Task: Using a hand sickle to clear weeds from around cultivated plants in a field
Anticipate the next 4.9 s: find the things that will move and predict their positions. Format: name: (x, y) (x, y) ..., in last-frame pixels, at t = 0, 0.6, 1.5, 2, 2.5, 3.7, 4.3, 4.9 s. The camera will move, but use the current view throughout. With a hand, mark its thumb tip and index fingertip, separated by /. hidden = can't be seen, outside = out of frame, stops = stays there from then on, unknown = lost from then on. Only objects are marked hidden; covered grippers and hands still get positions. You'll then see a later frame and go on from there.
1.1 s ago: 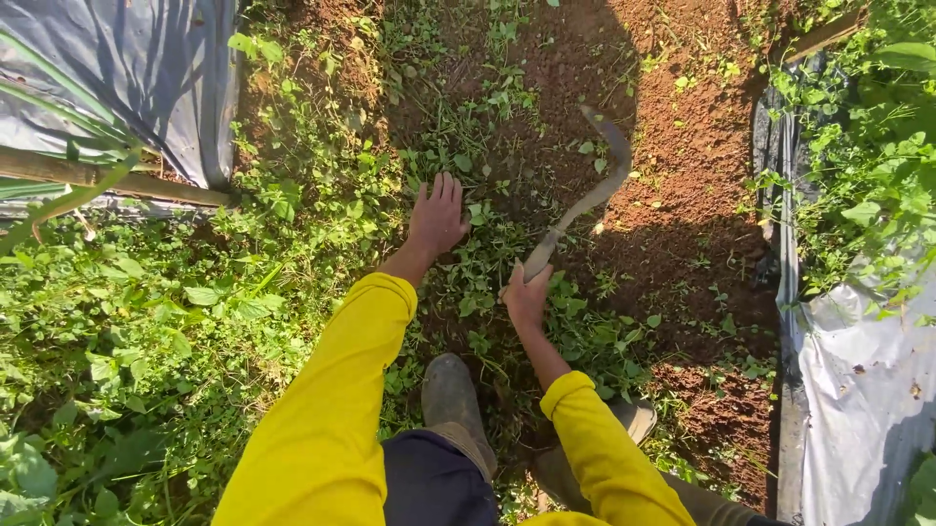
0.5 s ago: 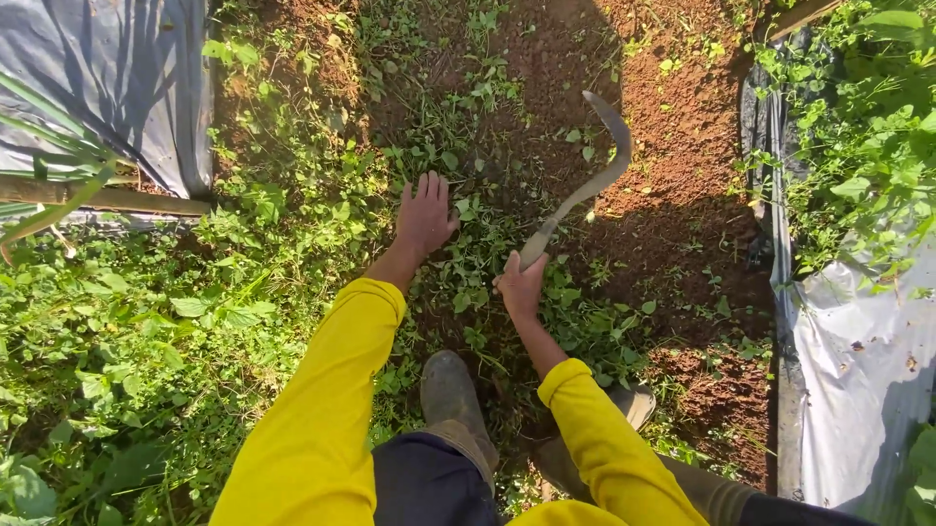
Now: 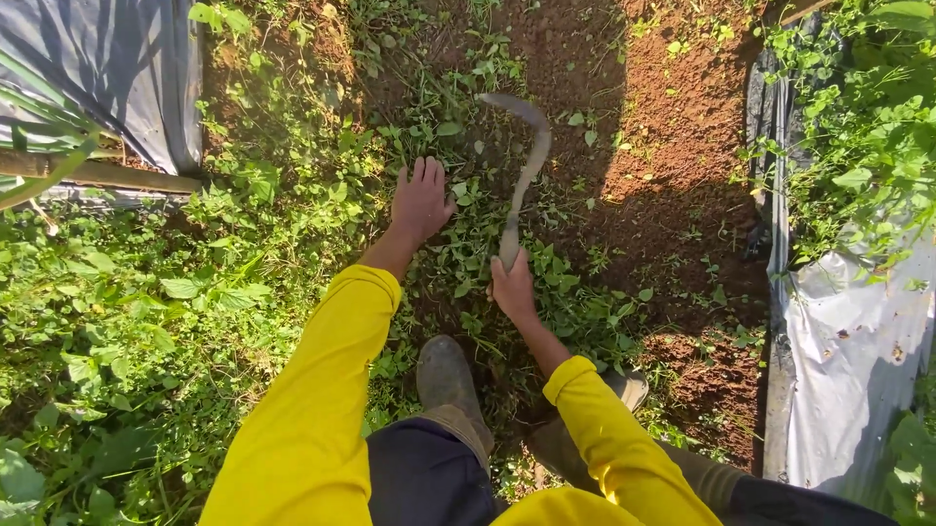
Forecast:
curved hand sickle with wooden handle: (524, 181) (498, 205) (532, 197) (489, 251) (490, 256) (526, 188) (477, 247) (493, 276)
left hand: (454, 198)/(440, 166) (451, 200)/(436, 170) (447, 206)/(440, 180) (458, 210)/(460, 187) (459, 218)/(457, 197) (432, 214)/(418, 184) (431, 236)/(427, 210) (456, 241)/(450, 210)
right hand: (498, 261)/(520, 250) (492, 283)/(504, 270) (502, 271)/(522, 259) (488, 322)/(500, 306) (489, 325)/(503, 305) (497, 266)/(519, 252) (488, 314)/(492, 303) (494, 339)/(508, 321)

